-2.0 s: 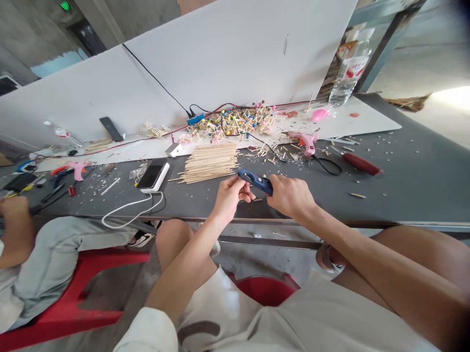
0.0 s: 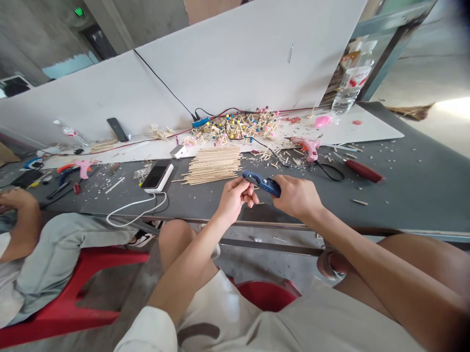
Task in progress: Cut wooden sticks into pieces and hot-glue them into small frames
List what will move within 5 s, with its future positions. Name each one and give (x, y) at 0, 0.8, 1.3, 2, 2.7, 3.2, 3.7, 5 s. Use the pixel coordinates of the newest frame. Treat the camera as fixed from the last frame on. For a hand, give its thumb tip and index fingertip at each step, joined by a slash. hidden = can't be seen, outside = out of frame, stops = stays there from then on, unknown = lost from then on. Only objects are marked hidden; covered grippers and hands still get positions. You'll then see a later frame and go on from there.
blue cutting pliers: (264, 184) (261, 184) (264, 184) (287, 172) (309, 162) (323, 156) hidden (262, 181)
short wooden stick piece: (252, 187) (252, 188) (253, 187) (258, 184) (260, 191) (259, 198) stops
left hand: (254, 180)/(251, 190) (254, 181)/(251, 191) (254, 182)/(252, 190) (262, 183)/(261, 194) (264, 194)/(262, 202) (252, 188)/(251, 188) (248, 186)/(251, 188) (252, 181)/(249, 186)
right hand: (278, 192)/(278, 188) (274, 194)/(276, 191) (277, 194)/(278, 191) (274, 186)/(279, 186) (289, 171)/(293, 171) (302, 162)/(306, 165) unknown

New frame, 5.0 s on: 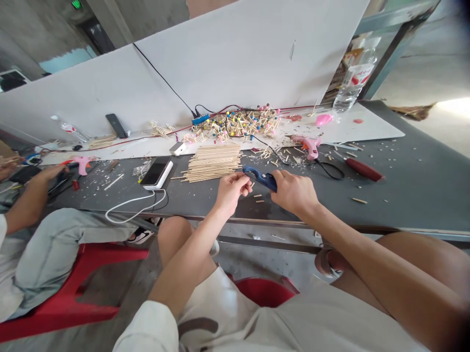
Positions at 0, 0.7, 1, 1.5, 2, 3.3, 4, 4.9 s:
blue cutting pliers: (262, 179) (261, 179) (261, 180) (260, 180) (259, 180) (263, 181) (265, 180) (329, 156)
short wooden stick piece: (250, 184) (251, 184) (252, 185) (252, 185) (253, 183) (253, 184) (251, 183) (260, 194)
left hand: (251, 178)/(249, 183) (252, 178)/(249, 184) (251, 178)/(249, 183) (251, 177)/(249, 183) (253, 175)/(250, 183) (257, 176)/(252, 186) (253, 176)/(250, 185) (259, 193)/(258, 196)
right hand: (275, 188)/(276, 182) (274, 189)/(276, 183) (273, 189)/(274, 183) (272, 189)/(275, 185) (272, 190)/(272, 184) (275, 189)/(275, 185) (274, 188)/(275, 184) (316, 154)/(311, 157)

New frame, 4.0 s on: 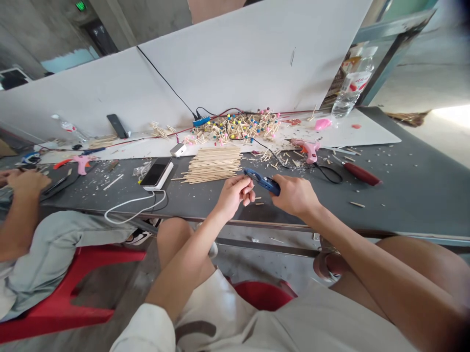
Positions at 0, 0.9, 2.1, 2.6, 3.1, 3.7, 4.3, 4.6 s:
blue cutting pliers: (264, 183) (328, 161) (296, 168) (276, 181) (268, 184) (266, 185) (297, 173) (290, 177)
short wooden stick piece: (251, 186) (260, 197) stops
left hand: (253, 178)/(251, 188) (258, 195)/(258, 199) (249, 186)/(250, 189) (259, 182)/(260, 184) (256, 181)/(252, 185) (254, 182)/(251, 187) (254, 178)/(255, 181) (256, 179)/(256, 182)
right hand: (274, 190)/(274, 187) (315, 158)/(310, 161) (286, 182)/(286, 183) (285, 190)/(285, 185) (280, 192)/(282, 187) (278, 193)/(280, 188) (288, 178)/(281, 183) (281, 190)/(277, 186)

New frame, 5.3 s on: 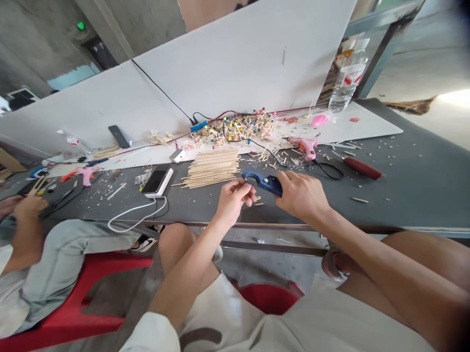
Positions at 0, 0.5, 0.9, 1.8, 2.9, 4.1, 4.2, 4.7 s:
right hand: (282, 191)/(280, 184) (280, 192)/(279, 186) (279, 193)/(278, 188) (276, 195)/(278, 189) (271, 194)/(273, 190) stops

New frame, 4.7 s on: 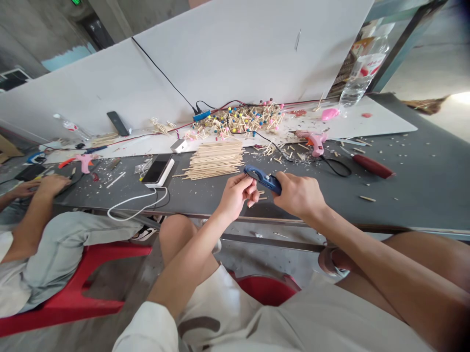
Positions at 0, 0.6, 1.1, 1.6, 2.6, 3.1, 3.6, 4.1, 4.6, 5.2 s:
blue cutting pliers: (265, 180) (273, 176) (301, 162) (312, 158) hidden hidden hidden (460, 173) (466, 164) (466, 164)
short wooden stick piece: (251, 180) (255, 176) (269, 182) (272, 190) (255, 176) (247, 178) (247, 176) (250, 178) (251, 176) (254, 173)
left hand: (257, 177)/(253, 187) (259, 175)/(258, 186) (272, 185)/(271, 196) (277, 190)/(276, 202) (260, 177)/(261, 183) (251, 178)/(253, 184) (251, 176)/(255, 183) (253, 180)/(252, 182) (254, 176)/(257, 183) (258, 173)/(261, 182)
right hand: (277, 190)/(279, 185) (278, 185)/(281, 185) (275, 184)/(279, 176) (279, 179)/(284, 172) unknown

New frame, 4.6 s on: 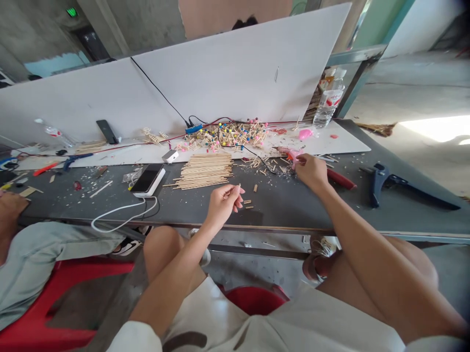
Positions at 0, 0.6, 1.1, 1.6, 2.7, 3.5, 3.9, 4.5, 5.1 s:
pink hot glue gun: (292, 155) (295, 155) (295, 156) (295, 158) (274, 180) (277, 181) (287, 178) (287, 185) (287, 186)
short wooden stick piece: (239, 187) (242, 184) (242, 186) (253, 192) (257, 197) (253, 194) (240, 185) stops
left hand: (242, 187)/(244, 193) (244, 184)/(248, 192) (247, 185)/(248, 193) (256, 195)/(253, 199) (261, 201)/(253, 205) (253, 195)/(252, 199) (240, 185)/(240, 189) stops

